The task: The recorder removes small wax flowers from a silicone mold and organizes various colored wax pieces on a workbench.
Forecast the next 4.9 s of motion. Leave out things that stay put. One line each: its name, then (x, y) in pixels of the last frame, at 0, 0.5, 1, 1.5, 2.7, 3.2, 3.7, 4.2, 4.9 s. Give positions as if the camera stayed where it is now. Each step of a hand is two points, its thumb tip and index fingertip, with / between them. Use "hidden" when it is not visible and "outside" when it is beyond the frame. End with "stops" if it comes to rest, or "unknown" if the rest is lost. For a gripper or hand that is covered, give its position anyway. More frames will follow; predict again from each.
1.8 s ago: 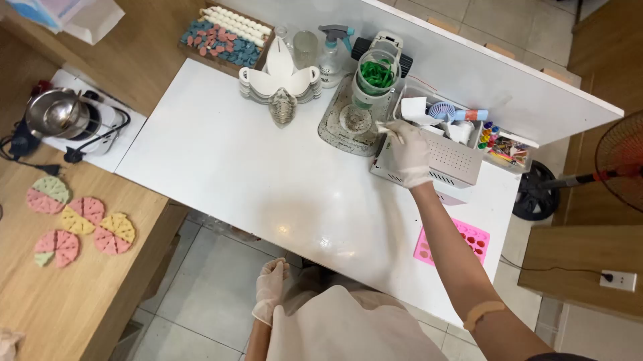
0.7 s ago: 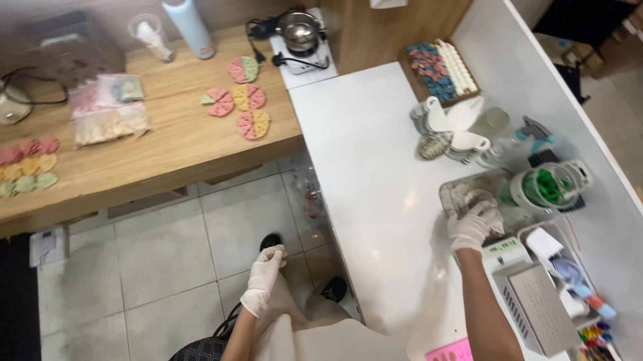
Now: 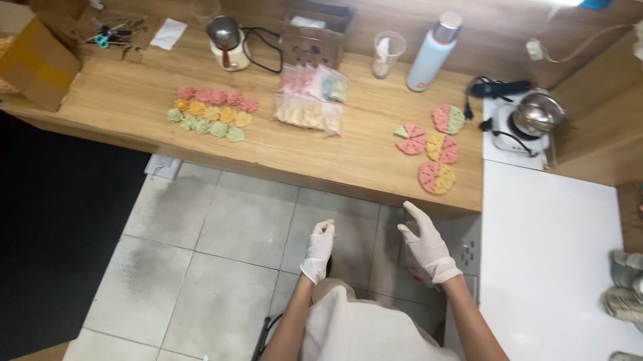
pink wax flower: (249, 104) (249, 104) (249, 104) (215, 56) (147, 69) (137, 74) (132, 66) (99, 76) (80, 84)
pink wax daisy: (234, 98) (234, 98) (234, 98) (234, 98) hidden (150, 51) (138, 42) (102, 48) (86, 56)
pink wax flower: (218, 97) (218, 97) (218, 97) (218, 97) (218, 97) (216, 54) (171, 84) (143, 96) (127, 106)
pink wax flower: (186, 92) (186, 92) (186, 92) (186, 92) (186, 92) (186, 92) (186, 92) (186, 92) (170, 43)
left hand: (331, 225)/(333, 221) (264, 186)/(267, 186) (207, 136)/(210, 135) (188, 90)/(201, 89) (145, 53)/(175, 50) (133, 58)/(166, 49) (122, 54)/(152, 42) (83, 63)/(117, 51) (67, 68)/(107, 60)
right hand: (399, 230)/(407, 204) (287, 119)/(288, 101) (229, 91)/(245, 83) (213, 71)/(223, 60) (141, 73)/(143, 47) (205, 55)/(212, 38) (149, 84)/(159, 56) (172, 46)/(159, 14) (184, 58)/(175, 42)

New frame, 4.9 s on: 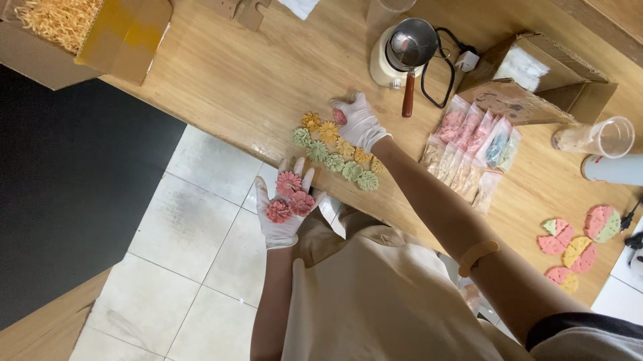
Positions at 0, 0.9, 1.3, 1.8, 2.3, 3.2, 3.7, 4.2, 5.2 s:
pink wax flower: (278, 211) (338, 232) (467, 316) outside outside outside outside outside outside
pink wax daisy: (288, 183) (345, 210) (445, 282) outside outside (635, 346) outside outside outside
pink wax flower: (301, 204) (348, 233) (444, 311) outside outside outside outside outside outside
pink wax flower: (340, 116) (404, 194) (540, 336) outside outside outside outside stops
left hand: (255, 180)/(285, 158) (334, 193)/(365, 188) (474, 275)/(502, 289) outside outside outside outside outside outside
right hand: (342, 118)/(333, 101) (403, 204)/(409, 182) (524, 339)/(547, 328) outside outside (639, 277)/outside outside outside outside

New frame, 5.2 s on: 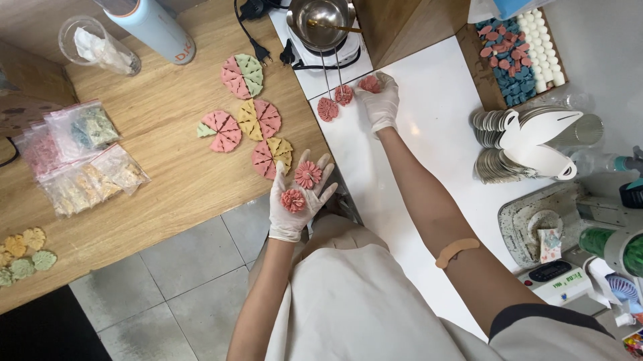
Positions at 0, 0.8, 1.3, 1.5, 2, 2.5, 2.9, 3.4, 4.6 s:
pink wax flower: (292, 201) (317, 206) (308, 206) (308, 206) (314, 201) (364, 130) (362, 114) (371, 149) hidden
pink wax daisy: (308, 174) (339, 189) (344, 139) (343, 135) (345, 141) (345, 141) (345, 141) (345, 141) hidden
pink wax flower: (370, 84) (370, 100) (370, 100) (370, 100) (370, 100) (370, 100) (370, 100) (370, 100) hidden
small dark yellow wax flower: (8, 224) (8, 224) (8, 224) (8, 224) (8, 224) (8, 224) (8, 224) (8, 224) (76, 205)
left hand: (277, 165)/(308, 150) (312, 165)/(351, 173) (300, 166)/(340, 166) (300, 167)/(339, 166) (303, 164)/(342, 168) (308, 166)/(336, 168) (291, 180)/(319, 178) (230, 217)/(254, 211) (82, 264)/(95, 253)
right hand: (356, 86)/(375, 73) (342, 208)/(330, 173) (336, 151)/(349, 117) (334, 147)/(350, 115) (321, 217)/(314, 174) (352, 138)/(363, 116) (356, 126)/(373, 103) (294, 187)/(299, 172) (62, 222)/(36, 204)

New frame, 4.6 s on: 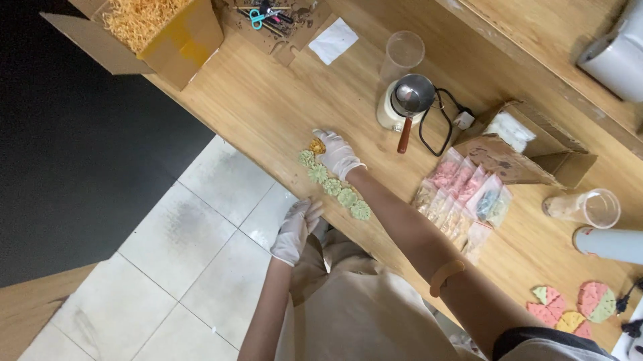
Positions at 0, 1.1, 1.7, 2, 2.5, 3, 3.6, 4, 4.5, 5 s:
small dark yellow wax flower: (316, 146) (248, 101) (248, 101) (250, 97) (254, 89) (263, 93) (269, 98) (273, 99) (279, 114) hidden
yellow wax daisy: hidden (272, 80) (269, 70) (250, 103) (243, 96) hidden hidden hidden hidden hidden
pale yellow wax daisy: (300, 120) (300, 120) (300, 120) (300, 120) (306, 103) (261, 130) (266, 133) hidden hidden hidden
yellow wax flower: (386, 201) (386, 201) (386, 201) (386, 201) hidden hidden (304, 91) (264, 118) (273, 135) hidden
pale yellow wax flower: (401, 204) (401, 204) (401, 204) (401, 204) (401, 204) (401, 204) (350, 149) (321, 117) (332, 115) (346, 172)
left hand: (305, 201)/(314, 198) (245, 101)/(262, 98) (244, 100)/(262, 98) (251, 94)/(269, 94) (244, 89)/(267, 87) (253, 91)/(275, 89) (259, 95)/(281, 94) (265, 99)/(287, 97) (272, 116)/(289, 112) (353, 159)/(362, 167)
right hand: (317, 159)/(314, 132) (290, 102)/(295, 90) (276, 101)/(282, 75) (266, 109)/(275, 87) (296, 104)/(300, 79) (293, 106)/(299, 90) (303, 103)/(309, 80) (307, 120)/(308, 102) (324, 125)/(331, 112) (336, 180)/(356, 150)

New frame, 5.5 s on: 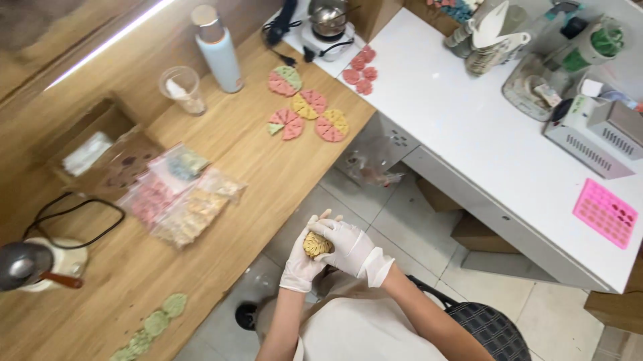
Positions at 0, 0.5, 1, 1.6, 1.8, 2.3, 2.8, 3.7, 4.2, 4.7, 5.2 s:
small dark yellow wax flower: hidden hidden (418, 130) (399, 95) (401, 95) (405, 94) (391, 102) (403, 88) (412, 78) (423, 66) (417, 47)
yellow wax daisy: hidden hidden hidden hidden hidden hidden hidden (373, 118) (381, 110) (412, 64) (411, 79)
pale yellow wax daisy: hidden hidden hidden hidden hidden (395, 109) (381, 119) (399, 70) (401, 78) stops
yellow wax flower: hidden hidden (404, 144) (386, 113) (392, 104) (412, 84) (396, 83) (396, 93) stops
pale yellow wax flower: (318, 244) (423, 180) (434, 76) (392, 51) (399, 50) stops
left hand: (312, 218)/(329, 212) (407, 167)/(422, 165) (406, 117)/(416, 114) (385, 85)/(392, 79) (392, 74)/(397, 70) (394, 82)/(400, 78) (378, 92)/(387, 90) (388, 76)/(398, 76) (402, 81)/(398, 76) (410, 49)/(419, 51) (418, 38)/(410, 36)
right hand: (322, 259)/(310, 228) (431, 187)/(430, 159) (428, 83)/(433, 70) (395, 61)/(399, 37) (413, 83)/(410, 59) (417, 87)/(421, 59) (403, 81)/(411, 60) (399, 66)/(409, 52) (415, 99)/(408, 65) (433, 52)/(436, 29) (421, 62)/(426, 51)

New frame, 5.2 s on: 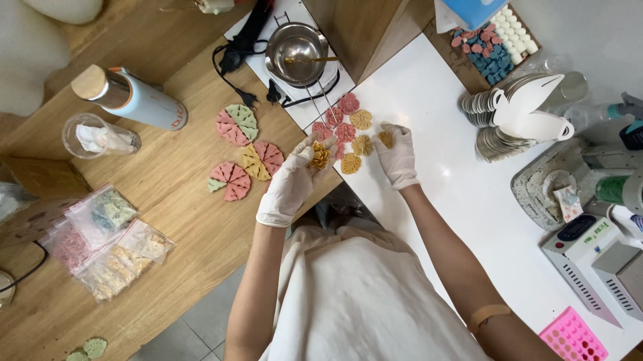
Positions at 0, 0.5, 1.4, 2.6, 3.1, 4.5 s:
small dark yellow wax flower: (318, 154) (297, 73) (291, 71) (291, 71) (291, 71) hidden
left hand: (309, 151)/(320, 133) (303, 79)/(302, 63) (293, 59)/(294, 56) (156, 307)/(151, 300) (132, 310)/(131, 302) (84, 345)/(35, 324)
right hand: (373, 139)/(385, 126) (404, 188)/(409, 178) (415, 198)/(418, 189) (323, 52)/(328, 50) (304, 45)/(308, 45) (120, 333)/(106, 309)

